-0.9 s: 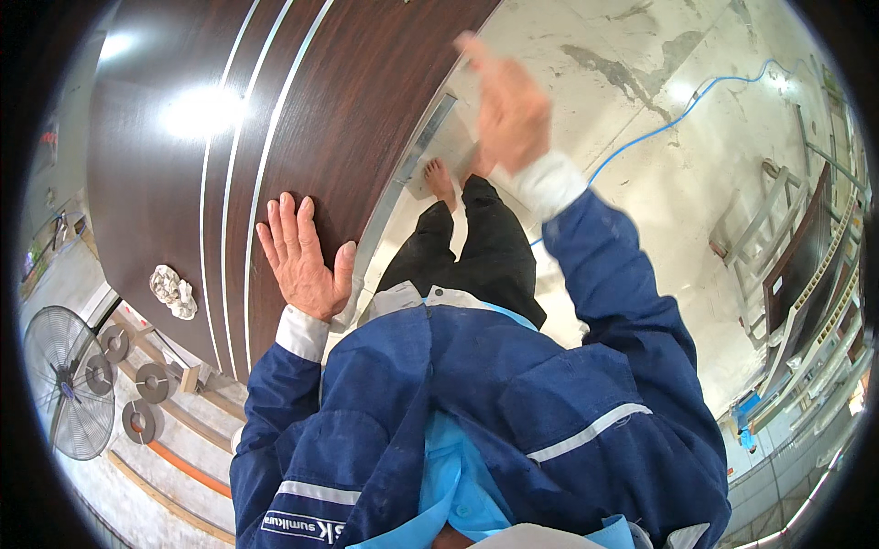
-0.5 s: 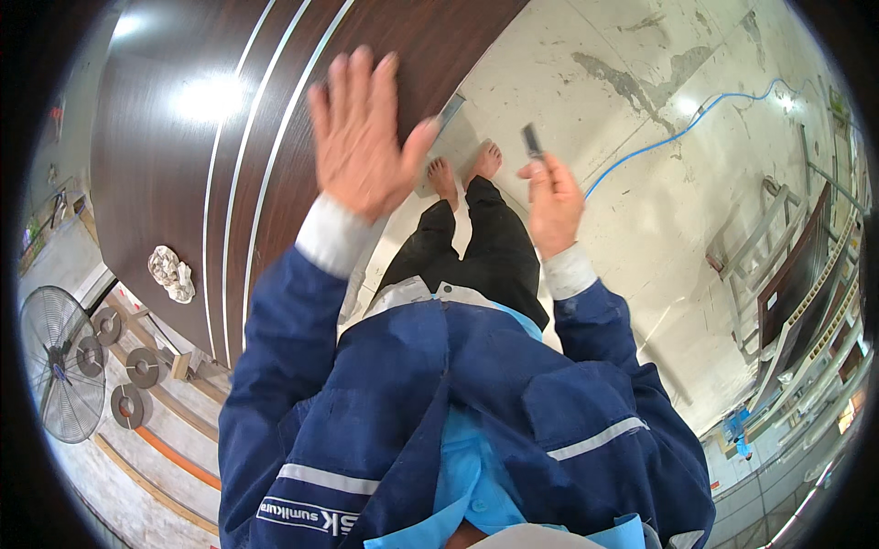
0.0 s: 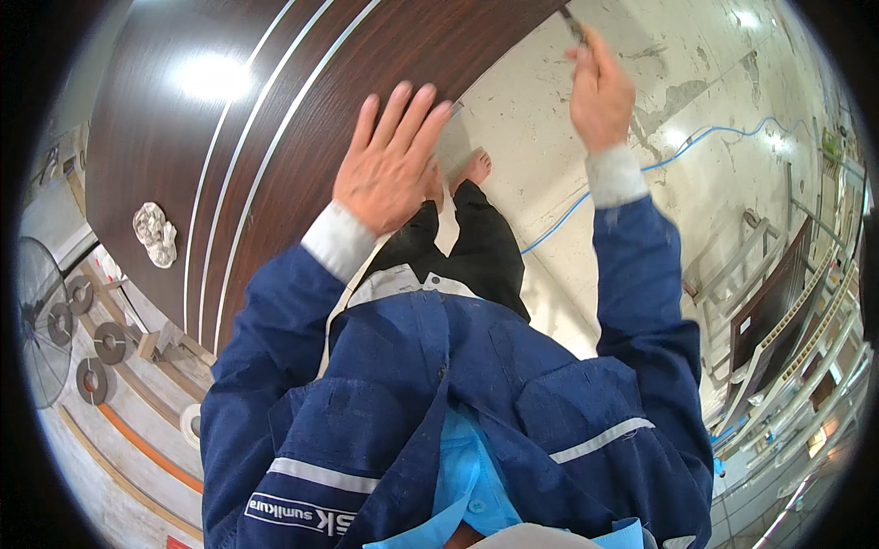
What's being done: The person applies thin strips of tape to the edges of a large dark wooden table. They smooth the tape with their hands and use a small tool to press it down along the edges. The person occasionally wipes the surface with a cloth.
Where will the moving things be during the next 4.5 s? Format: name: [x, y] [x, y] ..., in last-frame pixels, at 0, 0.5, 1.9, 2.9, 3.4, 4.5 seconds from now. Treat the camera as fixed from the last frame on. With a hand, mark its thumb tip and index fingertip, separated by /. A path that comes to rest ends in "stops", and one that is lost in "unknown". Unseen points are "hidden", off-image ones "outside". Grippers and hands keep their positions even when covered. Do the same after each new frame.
small dark blade tool: [574, 27] hidden [595, 183] [585, 99] [572, 43] hidden
left hand: [426, 154]/[438, 105] [313, 309]/[290, 284] [535, 34]/outside [501, 46]/outside unknown
right hand: [576, 62]/[571, 39] [448, 162]/[419, 133] [590, 187]/[586, 174] [617, 12]/outside [602, 37]/[581, 14] [581, 50]/[555, 15]

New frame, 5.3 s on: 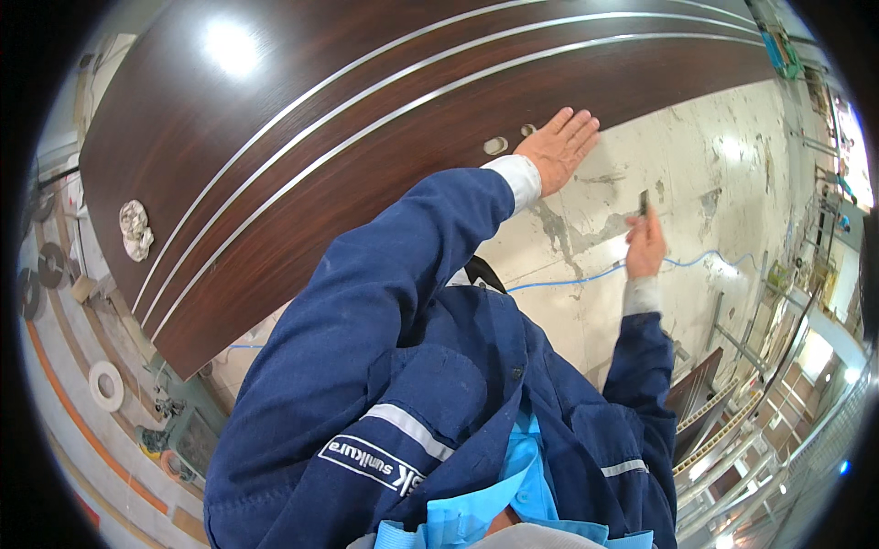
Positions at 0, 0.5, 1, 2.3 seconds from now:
small dark blade tool: [643, 206] [483, 216] [619, 221] hidden
crumpled white cloth: [135, 229] [135, 229] [260, 118] outside
left hand: [569, 158]/[594, 132] [214, 205]/[187, 197] [276, 143]/[274, 117] outside
right hand: [640, 222]/[644, 202] [513, 219]/[492, 199] [611, 234]/[618, 217] [632, 131]/[627, 111]

